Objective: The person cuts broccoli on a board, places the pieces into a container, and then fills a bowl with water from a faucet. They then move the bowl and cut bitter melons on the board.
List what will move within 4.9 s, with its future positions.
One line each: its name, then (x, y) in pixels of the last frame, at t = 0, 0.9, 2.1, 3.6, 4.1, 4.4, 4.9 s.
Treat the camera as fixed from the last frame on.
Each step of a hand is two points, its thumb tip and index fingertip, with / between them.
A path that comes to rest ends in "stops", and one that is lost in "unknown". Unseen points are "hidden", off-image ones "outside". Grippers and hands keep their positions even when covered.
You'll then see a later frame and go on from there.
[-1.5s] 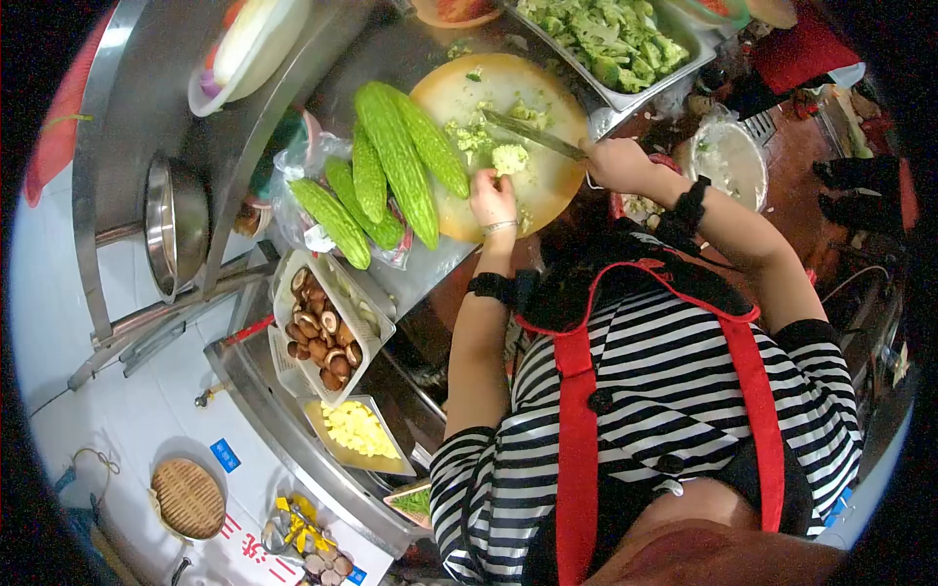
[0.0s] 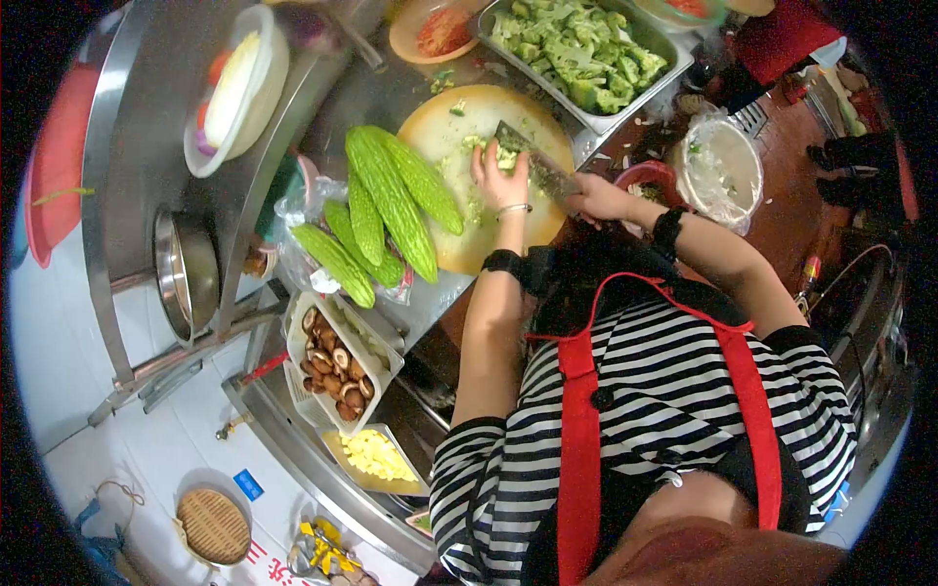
steel cleaver with dark handle: (533, 158) (645, 38) (742, 87) (484, 141) (506, 135) (512, 171) (595, 113)
green bitter melon: (422, 182) (422, 182) (422, 182) (422, 182) (422, 182) (410, 148) (413, 145)
long green bitter melon: (391, 202) (391, 202) (391, 202) (391, 202) (391, 202) (400, 190) (406, 186)
left hand: (524, 157)/(492, 143) (459, 114)/(454, 102) (525, 90)/(513, 87) (514, 230)/(460, 220) (446, 203)/(439, 200) (482, 196)/(462, 186) (576, 187)/(551, 168)
right hand: (567, 204)/(565, 198) (679, 95)/(681, 79) (747, 148)/(743, 132) (543, 164)/(531, 148) (577, 170)/(560, 149) (580, 195)/(562, 173) (649, 177)/(645, 147)

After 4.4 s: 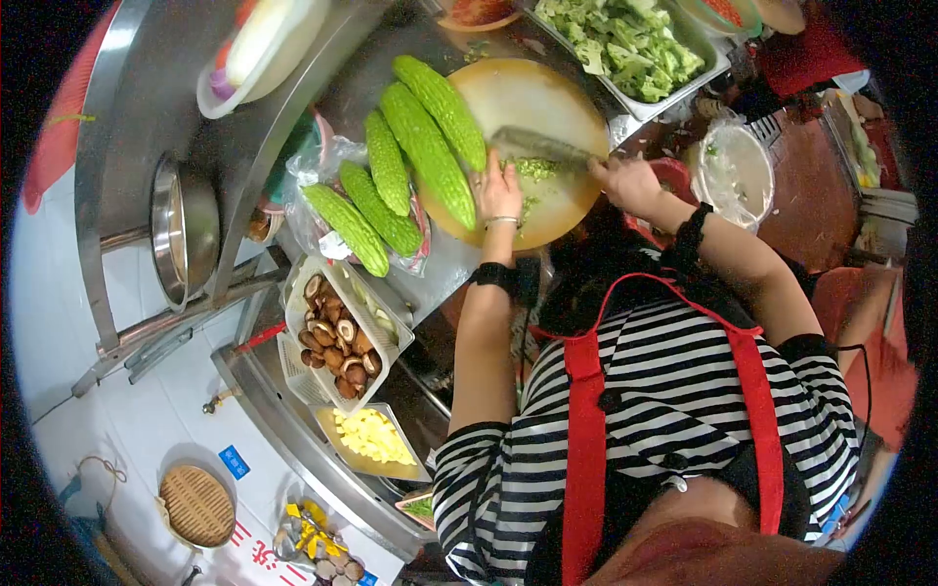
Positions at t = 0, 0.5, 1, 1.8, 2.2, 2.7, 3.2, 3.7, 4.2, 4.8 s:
steel cleaver with dark handle: (545, 146) (642, 98) (570, 121) (537, 119) stops
green bitter melon: (443, 111) (446, 109) (444, 107) (429, 66) (422, 71) stops
long green bitter melon: (428, 154) (435, 151) (419, 133) (393, 95) (397, 118) stops
left hand: (512, 169)/(491, 157) (609, 170)/(585, 148) (488, 191)/(486, 155) (438, 140)/(434, 107) (468, 183)/(443, 145) (458, 230)/(431, 214) (470, 348)/(458, 347) (465, 452)/(470, 453) (412, 482)/(415, 480) (414, 455)/(417, 457)
right hand: (612, 178)/(597, 154) (690, 167)/(687, 138) (634, 171)/(620, 145) unknown

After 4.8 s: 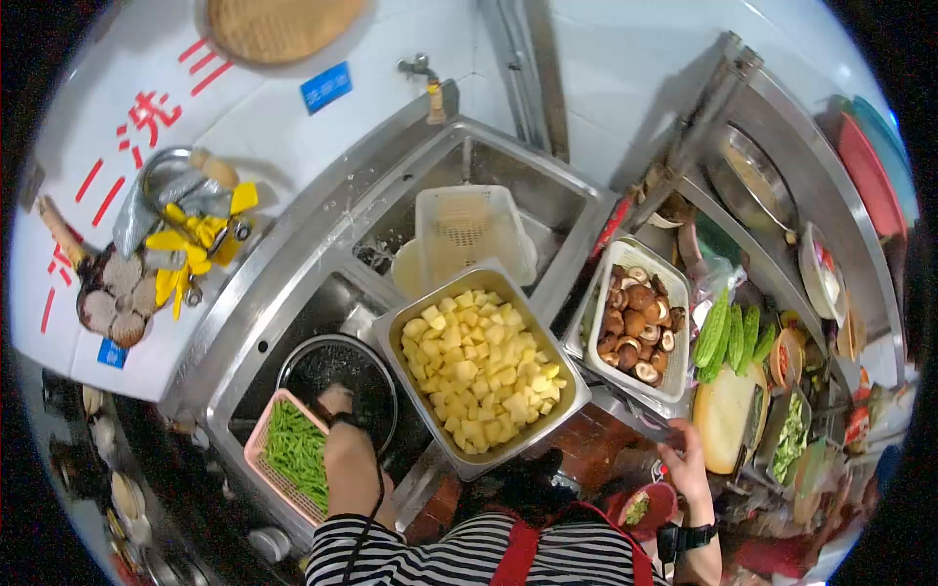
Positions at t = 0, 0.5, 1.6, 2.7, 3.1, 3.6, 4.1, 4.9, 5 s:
empty stainless steel bowl: hidden hidden (905, 272) (765, 243) (538, 233) (377, 262) (361, 285) (338, 294) (338, 291)
left hand: (340, 386)/(336, 391) (314, 262)/(322, 270) (560, 322)/(562, 319) (469, 354)/(471, 345) (409, 280)/(433, 283) (277, 278)/(279, 284) (238, 213)/(256, 225) (263, 182)/(269, 198) (265, 184)/(272, 203)
right hand: (662, 451)/(672, 428) (700, 451)/(709, 430) unknown

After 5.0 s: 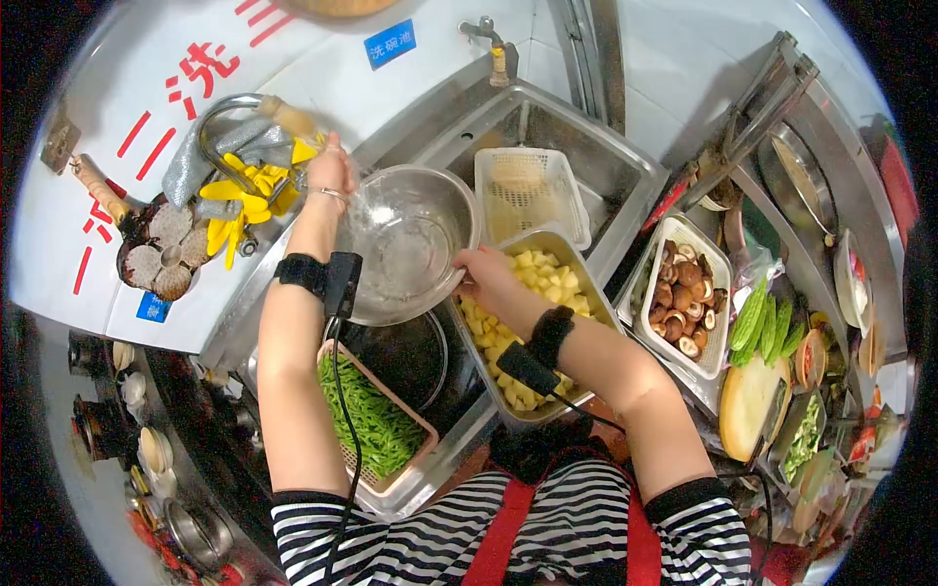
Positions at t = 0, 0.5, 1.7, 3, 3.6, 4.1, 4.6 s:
empty stainless steel bowl: (405, 243) (401, 241) (410, 240) (684, 358) (766, 485) (784, 498) (817, 466)
faucet handle with yellow tape: (297, 176) (293, 181) (301, 172) (315, 165) stops
left hand: (332, 135)/(340, 154) (295, 166)/(303, 180) (292, 173)/(306, 173) (296, 193)/(291, 181) (406, 272)/(406, 266) (398, 349)/(398, 337) (489, 404)/(483, 388)
right hand: (455, 259)/(455, 253) (455, 255)/(458, 248) (473, 256)/(474, 251) (716, 407)/(717, 398) (772, 515)/(772, 513) (797, 521)/(794, 519) (827, 486)/(828, 485)

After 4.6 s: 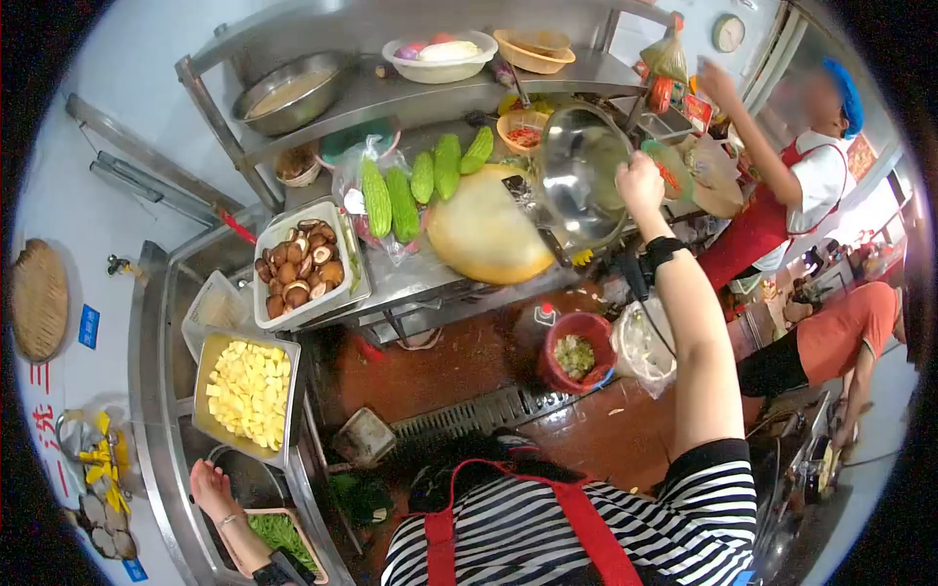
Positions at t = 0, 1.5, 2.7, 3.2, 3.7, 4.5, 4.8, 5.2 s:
empty stainless steel bowl: (583, 174) (641, 63) hidden hidden hidden outside stops
left hand: (198, 462)/(199, 458) (456, 272)/(452, 255) unknown
right hand: (625, 164)/(630, 161) (680, 81)/(680, 81) unknown

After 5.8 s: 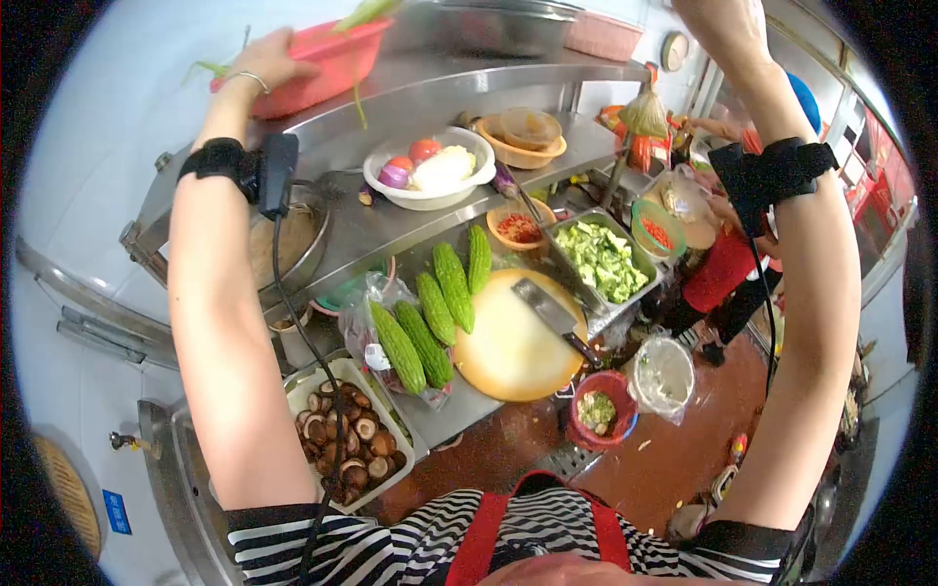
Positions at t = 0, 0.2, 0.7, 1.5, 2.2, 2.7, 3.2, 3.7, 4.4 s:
steel cleaver with dark handle: (547, 309) (547, 309) (547, 309) (547, 309) (547, 309) (547, 309) (547, 309) (545, 314) (657, 307)
blue plastic colander: hidden hidden hidden (705, 247) (679, 225) (638, 218) (624, 227) stops
pink plastic basin with green stalks: (311, 67) (318, 66) (323, 63) (337, 70) hidden hidden hidden hidden hidden
left hand: (312, 66)/(290, 43) (322, 41)/(304, 46) (319, 33)/(308, 49) (298, 53)/(286, 45) (508, 393)/(499, 386) (546, 382)/(514, 368) (548, 374)/(514, 358) (542, 369)/(513, 350) (539, 301)/(518, 285)
right hand: outside (729, 13)/outside (820, 125)/(825, 101) (726, 243)/(722, 237) (699, 237)/(702, 226) (656, 223)/(660, 212) (607, 338)/(607, 327) (594, 355)/(592, 336) (695, 379)/(694, 357)

